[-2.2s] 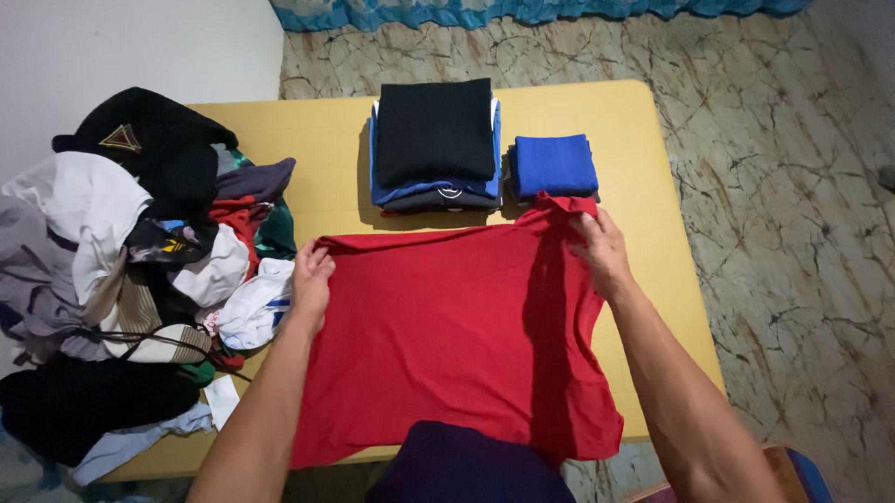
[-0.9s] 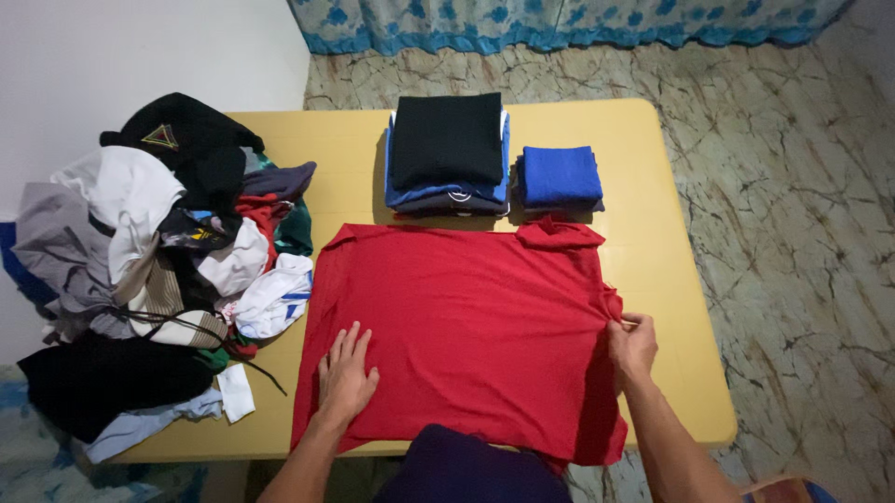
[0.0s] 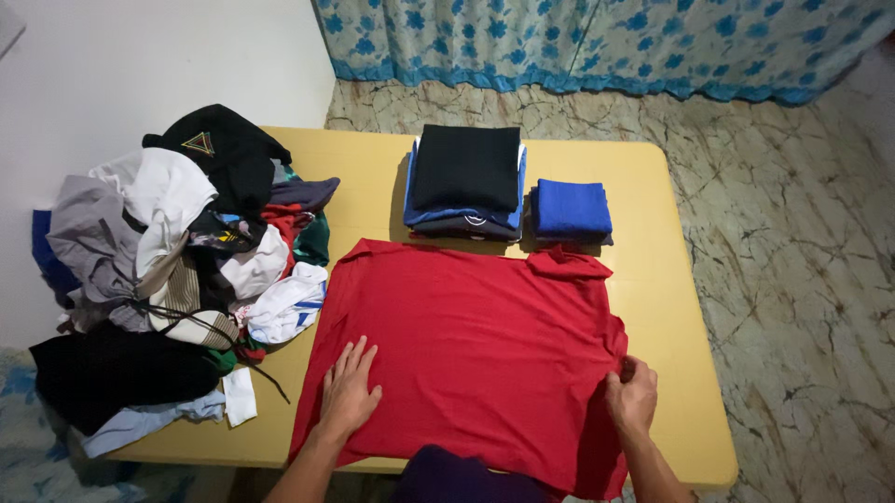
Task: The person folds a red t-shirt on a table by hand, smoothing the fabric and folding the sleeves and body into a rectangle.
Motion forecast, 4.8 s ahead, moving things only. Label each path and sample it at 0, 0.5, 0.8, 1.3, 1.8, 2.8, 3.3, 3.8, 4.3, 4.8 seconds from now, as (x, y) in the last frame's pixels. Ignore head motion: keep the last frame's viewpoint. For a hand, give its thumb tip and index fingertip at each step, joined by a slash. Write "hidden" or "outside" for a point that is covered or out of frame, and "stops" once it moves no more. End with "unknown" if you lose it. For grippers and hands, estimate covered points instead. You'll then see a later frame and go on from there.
red t-shirt: (464, 359) (467, 358) (466, 358) (465, 357) (465, 353) (459, 340) (457, 338) (457, 346) (460, 353) (463, 351)
left hand: (379, 390)/(371, 347) (370, 394)/(350, 349) (369, 394)/(349, 351) (364, 390)/(345, 348) (348, 360)/(336, 326) (376, 304)/(372, 270) (353, 296)/(347, 261) (358, 360)/(347, 321) (365, 393)/(353, 352) (368, 399)/(353, 355)
right hand: (613, 372)/(628, 358) (619, 376)/(628, 357) (610, 372)/(624, 358) (537, 374)/(556, 346) (537, 370)/(558, 342) (531, 365)/(553, 335) (535, 366)/(556, 337) (551, 367)/(576, 340) (570, 351)/(593, 325) (567, 350)/(592, 320)

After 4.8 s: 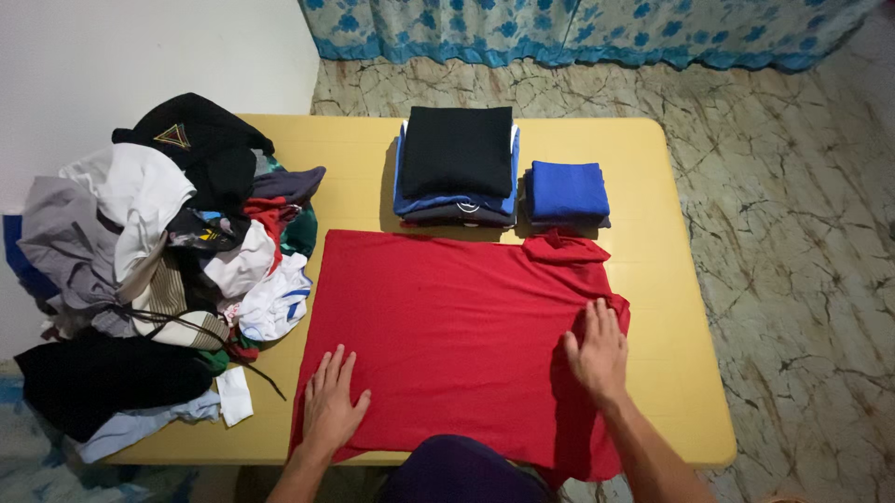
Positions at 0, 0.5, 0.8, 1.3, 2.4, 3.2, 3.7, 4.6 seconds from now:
left hand: (368, 394)/(350, 350) (384, 365)/(360, 318) (389, 342)/(366, 295) (392, 315)/(368, 269) (366, 380)/(341, 343) (335, 388)/(309, 386) stops
right hand: (566, 335)/(591, 304) (554, 336)/(577, 307) (553, 317)/(577, 287) (556, 291)/(580, 265) (564, 375)/(584, 344) (554, 389)/(574, 356) (560, 393)/(583, 362) (549, 385)/(572, 353)

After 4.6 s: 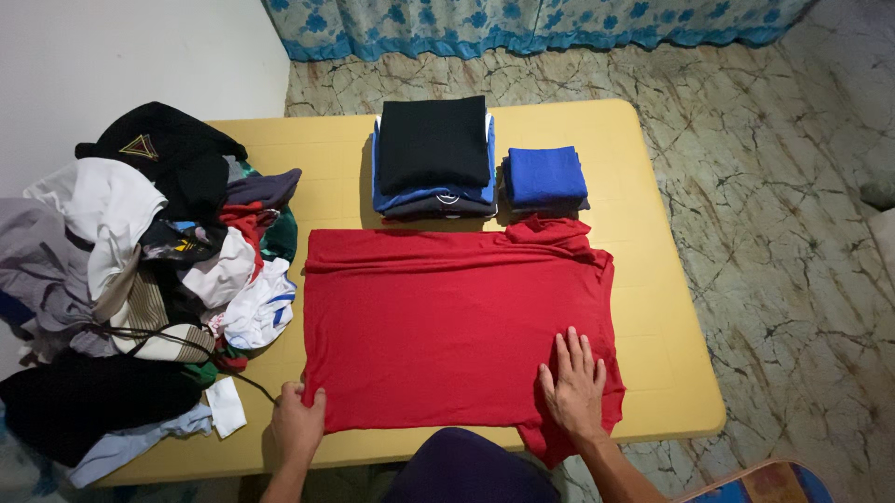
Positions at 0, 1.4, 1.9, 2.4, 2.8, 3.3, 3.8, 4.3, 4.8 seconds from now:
left hand: (322, 391)/(301, 390) (308, 398)/(297, 398) (308, 401)/(293, 398) (308, 402)/(290, 391) (305, 409)/(286, 393) (331, 406)/(320, 381) (330, 406)/(321, 384) (343, 402)/(331, 378) (370, 398)/(352, 366)
right hand: (541, 368)/(561, 335) (607, 358)/(614, 358) (606, 354)/(613, 356) (605, 354)/(614, 355) (616, 360)/(629, 351) (617, 348)/(629, 344) (574, 348)/(584, 324) (608, 369)/(630, 351) (604, 392)/(618, 394)

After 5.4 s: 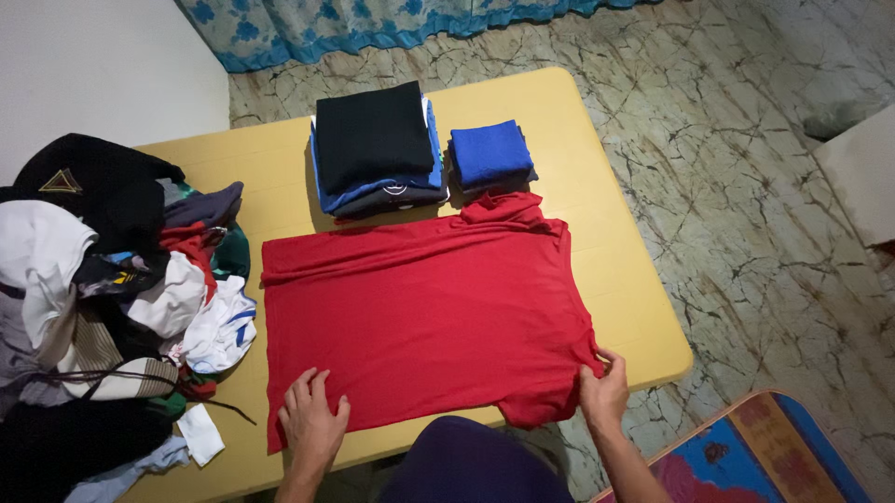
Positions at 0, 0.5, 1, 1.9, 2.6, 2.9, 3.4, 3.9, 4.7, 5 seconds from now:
left hand: (345, 399)/(322, 372) (374, 387)/(353, 351) (375, 387)/(354, 350) (420, 391)/(412, 349) stops
right hand: (581, 365)/(603, 351) (586, 363)/(602, 346) (553, 341)/(563, 316) (568, 391)/(592, 393) (565, 403)/(572, 412) (563, 406)/(564, 403) (563, 395)/(568, 394) (574, 416)/(580, 419) (568, 332)/(582, 334) (588, 326)/(595, 323)

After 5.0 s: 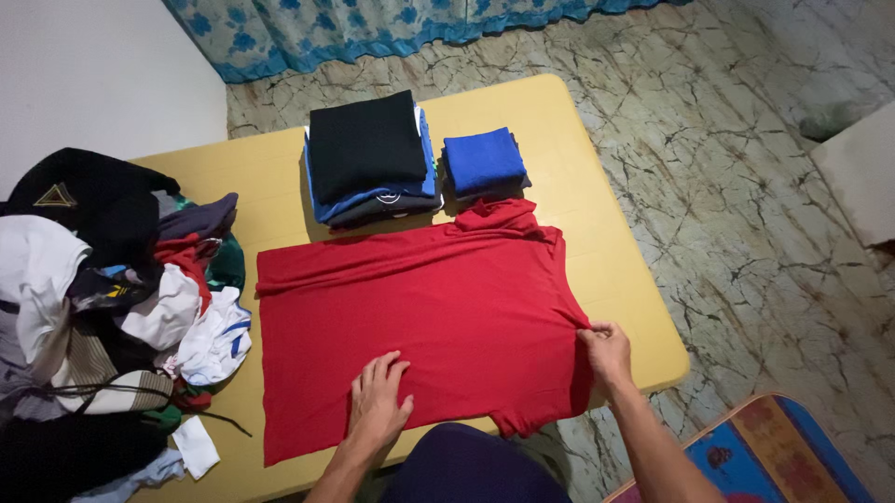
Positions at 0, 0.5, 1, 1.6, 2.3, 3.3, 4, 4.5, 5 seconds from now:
left hand: (410, 399)/(404, 362) (410, 399)/(405, 359) (409, 396)/(405, 361) (409, 390)/(406, 360) (407, 383)/(402, 355) (406, 391)/(403, 352) (403, 398)/(400, 357) (328, 427)/(310, 403) (284, 426)/(256, 428)
right hand: (583, 331)/(591, 328) (574, 313)/(592, 313) (565, 295)/(583, 293) (552, 270)/(574, 265) (547, 263)/(560, 254) (538, 344)/(553, 307) (538, 364)/(551, 326) (538, 364)/(551, 326) (505, 370)/(518, 328)

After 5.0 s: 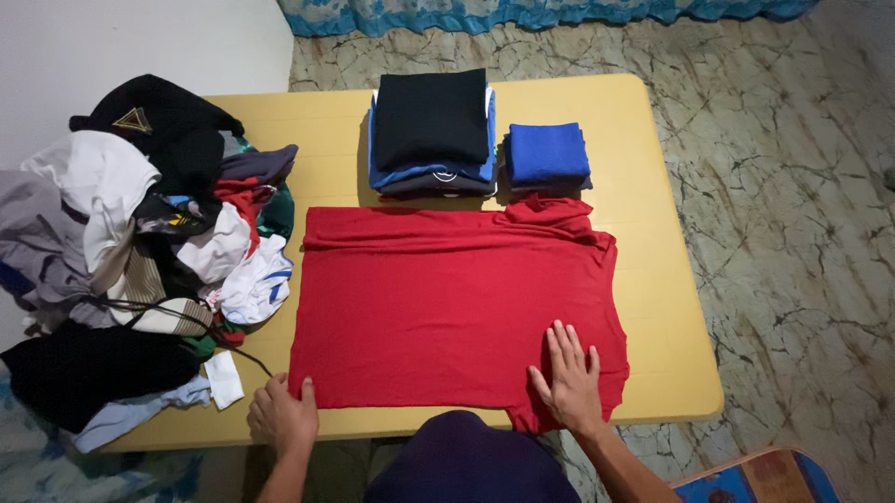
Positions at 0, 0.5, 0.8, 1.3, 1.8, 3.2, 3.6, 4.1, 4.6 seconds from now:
left hand: (307, 382)/(280, 380) (306, 379)/(286, 378) (311, 385)/(292, 386) (295, 393)/(273, 388) (342, 383)/(325, 347) (340, 402)/(315, 365) (341, 411)/(332, 376) (326, 412)/(324, 400) (327, 408)/(323, 400)
right hand: (531, 368)/(551, 329) (506, 404)/(515, 355) (506, 407)/(515, 356) (507, 409)/(516, 355) (519, 383)/(531, 339) (572, 378)/(591, 345) (508, 386)/(523, 348) (524, 400)/(540, 369) (553, 411)/(604, 403)

